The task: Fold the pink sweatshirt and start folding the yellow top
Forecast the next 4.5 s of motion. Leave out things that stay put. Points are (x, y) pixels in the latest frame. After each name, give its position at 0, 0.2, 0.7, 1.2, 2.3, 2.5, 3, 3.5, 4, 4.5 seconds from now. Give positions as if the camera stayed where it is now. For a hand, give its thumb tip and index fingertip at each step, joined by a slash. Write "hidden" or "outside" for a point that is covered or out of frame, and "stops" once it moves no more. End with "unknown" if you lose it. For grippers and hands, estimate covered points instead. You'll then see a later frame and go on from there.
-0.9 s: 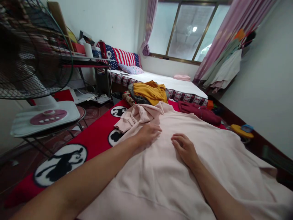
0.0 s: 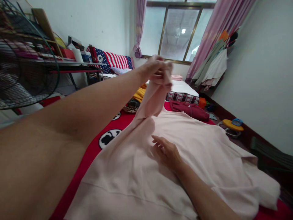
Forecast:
pink sweatshirt: (176, 156) (176, 159) (169, 161) (185, 159) (189, 154) (186, 152) (183, 148) (181, 148) (178, 146) (184, 146)
left hand: (174, 68)/(174, 76) (177, 112)/(179, 96) (106, 162)/(109, 158) (167, 175)/(164, 176) (171, 144)/(169, 135) (172, 145)/(170, 136) (174, 146)/(171, 136) stops
right hand: (157, 147)/(152, 138) (158, 147)/(154, 136) (169, 131)/(165, 127) (189, 117)/(185, 113) (206, 116)/(206, 111) (176, 116)/(178, 112) (175, 110)/(176, 108) (163, 111)/(166, 110) (160, 107)/(161, 105) (170, 111)/(173, 112)

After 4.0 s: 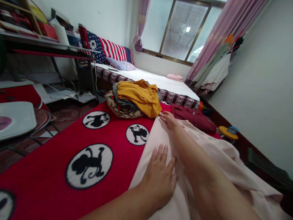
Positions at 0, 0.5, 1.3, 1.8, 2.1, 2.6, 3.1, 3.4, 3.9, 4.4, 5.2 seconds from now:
pink sweatshirt: (183, 171) (190, 170) (193, 204) (201, 217) (199, 210) (194, 196) (197, 213) outside (193, 198) (186, 187) (183, 185)
left hand: (179, 175)/(176, 157) (180, 175)/(177, 157) (177, 174)/(176, 157) (177, 175)/(177, 158) (184, 188)/(186, 171) (183, 187)/(183, 163) (167, 151)/(166, 140) (149, 135)/(152, 131) (157, 148)/(160, 138) (161, 160)/(176, 156) (155, 150)/(161, 138)
right hand: (161, 113)/(162, 110) (173, 119)/(176, 121) unknown

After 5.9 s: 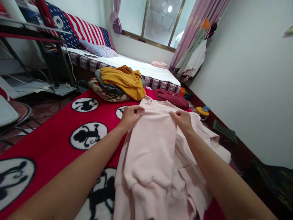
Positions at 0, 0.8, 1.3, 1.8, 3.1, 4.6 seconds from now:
pink sweatshirt: (163, 149) (169, 149) (172, 143) (170, 141) (166, 148) (161, 151)
left hand: (141, 115)/(144, 112) (147, 194)/(152, 199) (151, 107)/(156, 106) (151, 102)/(152, 102) (155, 129)/(154, 121) (148, 123)/(151, 118)
right hand: (169, 114)/(172, 120) (161, 194)/(162, 190) (144, 159)/(142, 157) (145, 162)/(144, 160) (216, 153)/(223, 158) (198, 172)/(193, 169)

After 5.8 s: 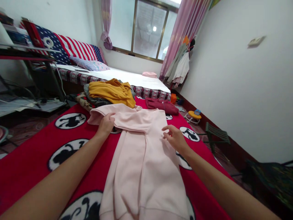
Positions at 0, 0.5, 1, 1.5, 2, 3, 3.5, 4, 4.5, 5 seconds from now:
pink sweatshirt: (146, 154) (144, 149) (145, 150) (141, 157) (143, 159) (150, 157) (150, 151) (147, 144) (149, 144) (147, 150)
left hand: (113, 118)/(116, 113) (121, 122)/(117, 112) (112, 120)/(99, 107) (99, 113)/(86, 109) (136, 106)/(133, 82) (148, 179)/(150, 180) (146, 136)/(147, 130) (140, 135)/(144, 128) (136, 133)/(139, 127) (135, 133)/(139, 127)
right hand: (165, 134)/(162, 131) (157, 113)/(158, 111) (156, 118)/(157, 113) (140, 142)/(143, 130) (169, 128)/(166, 124) (162, 161)/(154, 155) (170, 122)/(171, 123) unknown

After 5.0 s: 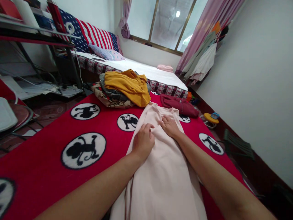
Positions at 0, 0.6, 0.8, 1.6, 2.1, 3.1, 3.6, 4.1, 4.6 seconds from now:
pink sweatshirt: (160, 156) (160, 174) (160, 180) (172, 197) (171, 123) (168, 159) (166, 162) (160, 152) (162, 156)
left hand: (149, 134)/(154, 129) (150, 133)/(155, 129) (153, 137)/(158, 135) outside (162, 106)/(161, 96) (144, 149)/(142, 134) (143, 145)/(147, 139) (158, 135)/(159, 124) (153, 131)/(153, 120)
right hand: (159, 122)/(160, 117) (163, 149)/(160, 136) (168, 165)/(159, 155) outside (186, 115)/(192, 108) (183, 150)/(186, 148) (178, 139)/(173, 130) (162, 134)/(166, 124) (162, 194)/(159, 156)

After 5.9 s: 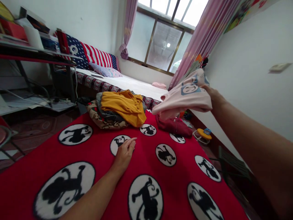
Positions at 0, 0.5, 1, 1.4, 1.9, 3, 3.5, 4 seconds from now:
yellow top: (125, 106) (125, 106) (125, 106) (125, 106) (125, 106) (146, 176) (141, 172) (142, 171)
left hand: (134, 141)/(137, 139) (138, 142)/(139, 138) (137, 145)/(140, 140) (136, 147)/(140, 144) (135, 139)/(140, 134) (169, 211)/(168, 204) (140, 157)/(133, 141) (139, 157)/(133, 147)

